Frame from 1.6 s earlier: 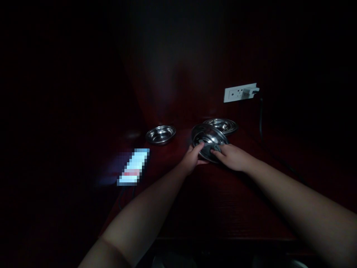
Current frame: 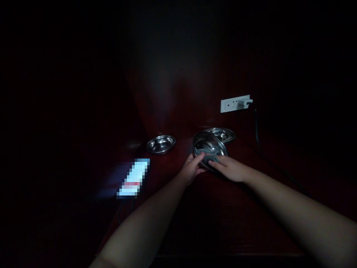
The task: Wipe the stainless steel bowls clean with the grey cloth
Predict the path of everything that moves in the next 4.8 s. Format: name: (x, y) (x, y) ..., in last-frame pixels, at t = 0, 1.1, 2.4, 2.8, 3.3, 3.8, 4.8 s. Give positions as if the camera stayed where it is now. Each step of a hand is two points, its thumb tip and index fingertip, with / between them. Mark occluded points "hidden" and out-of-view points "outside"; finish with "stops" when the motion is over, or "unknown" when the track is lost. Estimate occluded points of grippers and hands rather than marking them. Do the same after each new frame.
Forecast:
right hand: (208, 162)/(201, 162) (210, 160)/(212, 166) (208, 165)/(211, 171) (208, 165)/(210, 171) (208, 165)/(207, 170) (208, 166)/(198, 158) (208, 168)/(198, 160)

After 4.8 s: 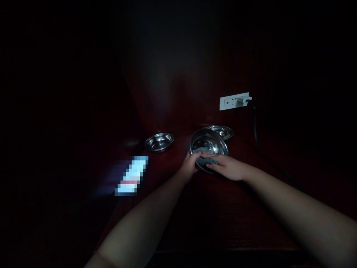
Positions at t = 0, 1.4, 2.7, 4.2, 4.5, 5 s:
grey cloth: (205, 159) (208, 156) (208, 157) (206, 155) (209, 149) (212, 147)
right hand: (206, 165)/(196, 157) (209, 158)/(213, 163) (209, 162)/(205, 159) (205, 163)/(197, 155) (206, 160)/(200, 150) (211, 157)/(208, 150)

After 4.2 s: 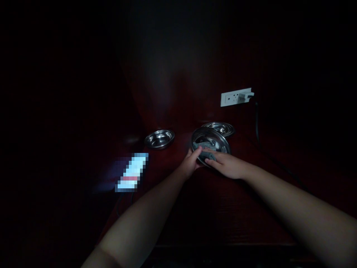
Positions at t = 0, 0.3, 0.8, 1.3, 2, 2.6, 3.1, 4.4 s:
grey cloth: (206, 152) (209, 146) (212, 144) (212, 143) (207, 157) (207, 151) stops
right hand: (205, 160)/(197, 152) (207, 157)/(200, 147) (211, 153)/(208, 146) (209, 153)/(202, 143) (205, 163)/(195, 158) (206, 160)/(198, 149) stops

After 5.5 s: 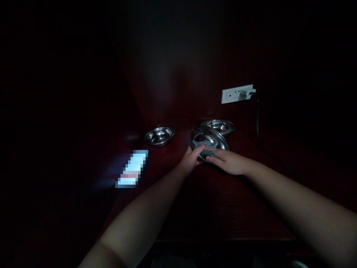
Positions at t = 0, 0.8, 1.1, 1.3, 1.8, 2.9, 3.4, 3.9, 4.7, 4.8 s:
right hand: (206, 159)/(197, 149) (208, 154)/(210, 161) (207, 154)/(209, 161) (207, 154)/(209, 161) (207, 155)/(206, 160) (207, 158)/(202, 156) (207, 158)/(202, 156) (207, 157)/(205, 161) (205, 163)/(197, 156) (205, 164)/(198, 158)

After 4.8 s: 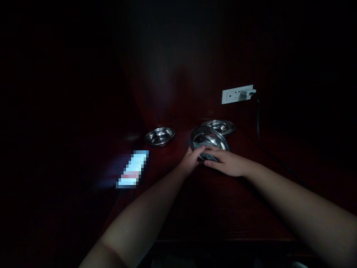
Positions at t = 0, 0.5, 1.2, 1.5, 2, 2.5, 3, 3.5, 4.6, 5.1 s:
grey cloth: (205, 152) (207, 150) (207, 151) (207, 150) (207, 150) (208, 150) (210, 149) (210, 149) (215, 148) (215, 148)
right hand: (205, 164)/(198, 158) (204, 165)/(195, 153) (205, 166)/(195, 152) (205, 165)/(195, 152) (204, 162)/(196, 149) (208, 159)/(197, 147) (208, 158)/(198, 148) (209, 157)/(198, 148) (216, 155)/(208, 146) (216, 155)/(209, 149)

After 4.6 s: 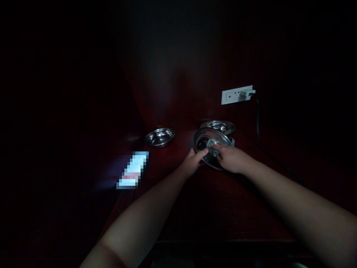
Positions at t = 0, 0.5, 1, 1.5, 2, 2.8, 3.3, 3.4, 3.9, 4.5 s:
right hand: (216, 155)/(208, 146) (216, 155)/(210, 149) (216, 156)/(208, 148) (215, 156)/(208, 148) (213, 159)/(202, 150) (209, 160)/(199, 157) (210, 160)/(199, 157) (210, 160)/(198, 157) (208, 159)/(197, 151) (207, 157)/(197, 148)

